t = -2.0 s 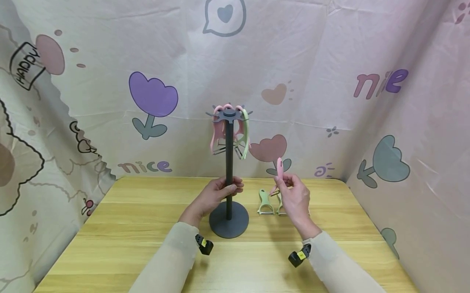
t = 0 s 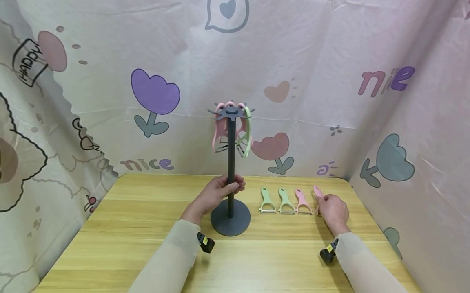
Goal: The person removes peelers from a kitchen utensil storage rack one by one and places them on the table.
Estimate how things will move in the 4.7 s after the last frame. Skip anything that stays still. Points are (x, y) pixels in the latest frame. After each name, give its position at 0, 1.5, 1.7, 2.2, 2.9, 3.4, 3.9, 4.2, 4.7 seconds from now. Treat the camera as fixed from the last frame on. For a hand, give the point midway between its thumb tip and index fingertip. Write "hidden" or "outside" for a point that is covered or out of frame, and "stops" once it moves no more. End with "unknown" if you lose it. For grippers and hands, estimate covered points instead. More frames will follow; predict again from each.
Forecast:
right hand: (319, 201) (315, 204) (315, 204) (315, 205) (315, 205) (315, 205) (316, 198) (314, 196) (306, 192)

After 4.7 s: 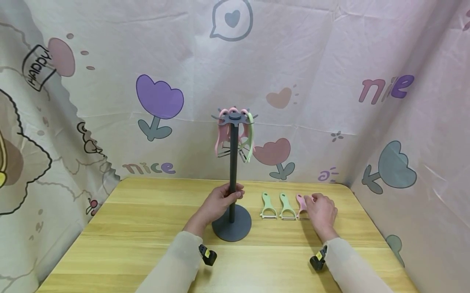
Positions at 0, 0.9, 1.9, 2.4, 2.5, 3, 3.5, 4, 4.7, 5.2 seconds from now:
left hand: (237, 193) (235, 195) (230, 208) (229, 209) (229, 209) (229, 209) (229, 209) (229, 210) (223, 210) (224, 212)
right hand: (307, 197) (281, 192) (239, 183) (221, 184) stops

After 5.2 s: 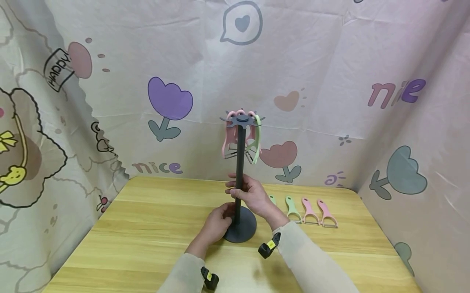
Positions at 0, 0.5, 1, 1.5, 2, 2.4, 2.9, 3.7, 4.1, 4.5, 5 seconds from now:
left hand: (229, 212) (229, 213) (229, 213) (233, 213) (230, 213) (226, 212) (216, 210) (199, 173) (205, 151) (217, 141) (221, 138)

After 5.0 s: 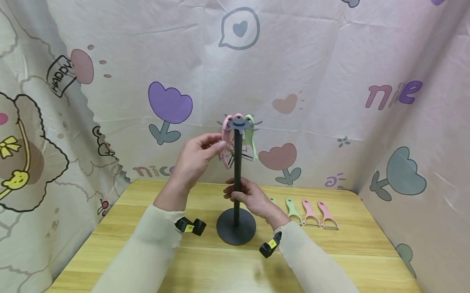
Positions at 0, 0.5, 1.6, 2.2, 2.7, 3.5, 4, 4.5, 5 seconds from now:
pink peeler: (224, 143) (225, 144) (220, 142) (214, 140) (209, 143) (198, 159) (194, 173) (192, 183) (200, 193)
left hand: (220, 141) (222, 141) (217, 139) (212, 138) (206, 142) (196, 160) (190, 172) (188, 183) (193, 196)

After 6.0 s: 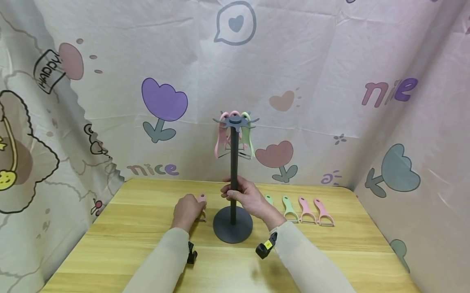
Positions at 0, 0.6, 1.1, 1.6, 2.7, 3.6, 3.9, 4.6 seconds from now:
left hand: (195, 209) (196, 207) (198, 207) (197, 209) (197, 208) (197, 207) (196, 201) (197, 167)

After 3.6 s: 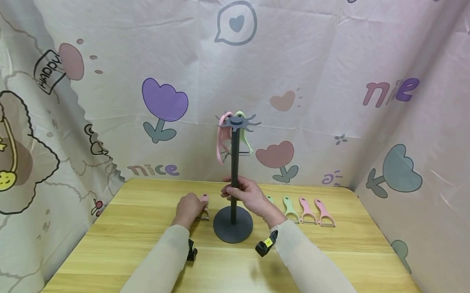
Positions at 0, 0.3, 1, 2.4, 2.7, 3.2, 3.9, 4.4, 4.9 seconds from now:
left hand: (197, 207) (196, 201) (197, 167) (215, 141) (217, 141) (218, 142) (214, 136) (211, 135) (208, 134)

